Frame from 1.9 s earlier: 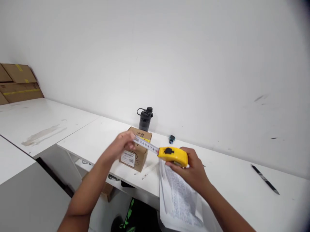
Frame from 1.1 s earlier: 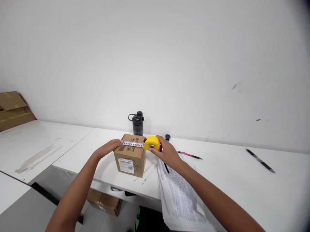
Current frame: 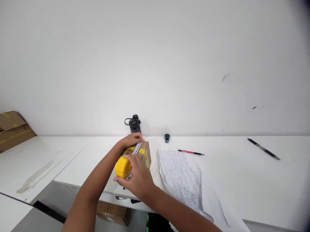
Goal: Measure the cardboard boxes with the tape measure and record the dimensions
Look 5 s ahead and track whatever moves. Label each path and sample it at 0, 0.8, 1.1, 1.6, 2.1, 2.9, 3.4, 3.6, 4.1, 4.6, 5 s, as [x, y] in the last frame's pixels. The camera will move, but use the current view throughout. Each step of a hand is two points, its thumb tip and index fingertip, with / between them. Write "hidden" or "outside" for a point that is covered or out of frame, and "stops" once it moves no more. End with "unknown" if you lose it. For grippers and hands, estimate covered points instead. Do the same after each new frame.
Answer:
yellow tape measure: [123, 168] [130, 188] [147, 191] [180, 184] [188, 202] [189, 190] [186, 191] [188, 190] [182, 190] [182, 189] [171, 169]
small cardboard box with yellow tape and white label: [141, 155] [141, 155] [141, 155] [141, 155] [141, 155] [141, 155] [138, 152] [125, 147] [127, 160] [145, 170] [146, 174]
left hand: [144, 140]/[142, 141] [137, 130]/[135, 133] [150, 141]/[137, 144] [192, 151]/[177, 154] [198, 153]/[181, 155] [177, 179]/[168, 185] [136, 147]/[131, 137] [120, 140]/[117, 137] [116, 152]/[118, 154] [133, 156]/[136, 158] [133, 160]/[134, 154]
right hand: [115, 179]/[122, 156] [127, 204]/[120, 186] [149, 204]/[140, 206] [196, 186]/[174, 169] [192, 186]/[168, 186] [183, 190]/[181, 177] [189, 182]/[183, 181] [195, 180]/[191, 183] [187, 182]/[184, 184] [188, 182]/[180, 178] [166, 173]/[164, 160]

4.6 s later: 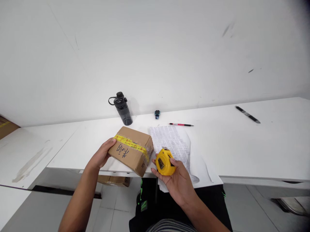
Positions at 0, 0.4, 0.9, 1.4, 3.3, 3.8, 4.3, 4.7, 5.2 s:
yellow tape measure: [165, 163] [152, 148] [138, 150] [152, 159] [188, 152] outside [242, 186] [204, 189] [193, 179]
small cardboard box with yellow tape and white label: [132, 150] [131, 155] [117, 137] stops
left hand: [117, 139]/[121, 140] [114, 144]/[116, 138] [125, 151]/[123, 149] [125, 144]/[116, 150] [90, 156]/[92, 158] unknown
right hand: [170, 157]/[164, 153] [147, 154]/[145, 141] [134, 154]/[135, 143] [144, 152]/[149, 155] [179, 165]/[178, 145] [290, 192]/[295, 170] [228, 187]/[238, 171] [197, 194]/[207, 179] [185, 191]/[207, 168]

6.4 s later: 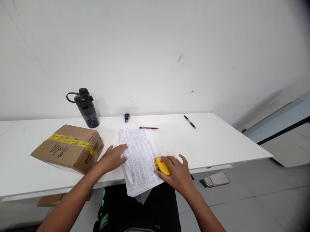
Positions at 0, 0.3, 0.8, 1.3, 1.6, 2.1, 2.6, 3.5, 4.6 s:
yellow tape measure: [162, 166] [149, 143] [144, 139] [147, 136] [147, 137] [144, 136] stops
red and black pen: [149, 128] [149, 128] [149, 128] [149, 128] [148, 128] [150, 127] [150, 128] [152, 128] [150, 153]
left hand: [127, 157]/[129, 147] [146, 150]/[147, 139] [145, 151]/[144, 135] [144, 144]/[144, 135] [145, 148]/[149, 140] [139, 141]/[141, 135] [139, 141]/[139, 134] [137, 138]/[134, 134] [138, 138]/[135, 141]
right hand: [158, 169]/[161, 158] [147, 149]/[147, 140] [146, 140]/[146, 132] [156, 131]/[153, 128] [156, 131]/[155, 127] [156, 131]/[156, 130] [157, 131]/[157, 130] [157, 131]/[158, 129] [152, 150]/[150, 153]

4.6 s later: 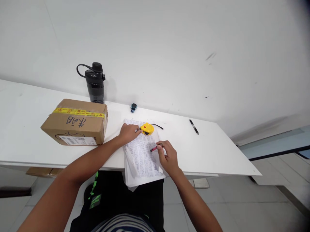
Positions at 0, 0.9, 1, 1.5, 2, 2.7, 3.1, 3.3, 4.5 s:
red and black pen: [155, 148] [160, 155] [157, 157] [166, 153] [174, 157] stops
right hand: [159, 146]/[156, 148] [159, 151]/[155, 147] [160, 152]/[155, 148] [159, 153]/[159, 153] [161, 149]/[161, 157] [161, 150]/[160, 157] [161, 149]/[161, 157] [161, 149]/[162, 157] [162, 149]/[163, 158]

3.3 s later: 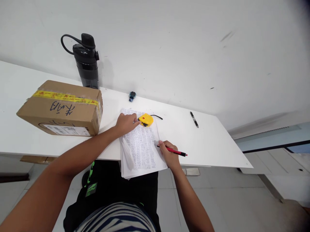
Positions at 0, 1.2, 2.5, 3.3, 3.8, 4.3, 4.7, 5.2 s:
red and black pen: [173, 151] [173, 151] [168, 139] [170, 134] stops
left hand: [140, 122]/[135, 123] [139, 121]/[136, 126] [136, 125]/[135, 129] [134, 122]/[133, 127] [134, 121]/[131, 125] [135, 121]/[130, 125] [135, 119]/[132, 121] [133, 123]/[137, 115]
right hand: [159, 142]/[159, 149] [160, 142]/[161, 150] [168, 135]/[167, 129] [145, 128]/[138, 115] [143, 128]/[140, 115] [141, 125]/[141, 116] [141, 123]/[142, 115] [140, 126]/[141, 115]

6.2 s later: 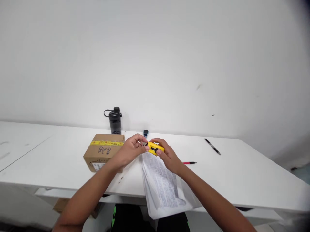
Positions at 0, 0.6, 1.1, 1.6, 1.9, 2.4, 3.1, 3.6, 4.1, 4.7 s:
yellow tape measure: [155, 148] [133, 145] [135, 144] [130, 144] [125, 163] [111, 170] [101, 162] [99, 161] [115, 170] [141, 173]
left hand: [149, 148]/[146, 143] [100, 140]/[95, 140] [95, 144]/[91, 146] [95, 145]/[90, 151] [95, 140]/[89, 145] [121, 126]/[116, 129] [124, 135]/[120, 136] [124, 134]/[117, 137] [122, 141]/[116, 139] [144, 155]/[133, 158]
right hand: [156, 151]/[151, 142] [131, 149]/[133, 140] [134, 146]/[132, 137] [129, 148]/[128, 135] [121, 168]/[119, 152] [100, 175]/[111, 158] [100, 172]/[105, 150] [92, 173]/[101, 150] [122, 176]/[112, 170] [136, 181]/[149, 164]

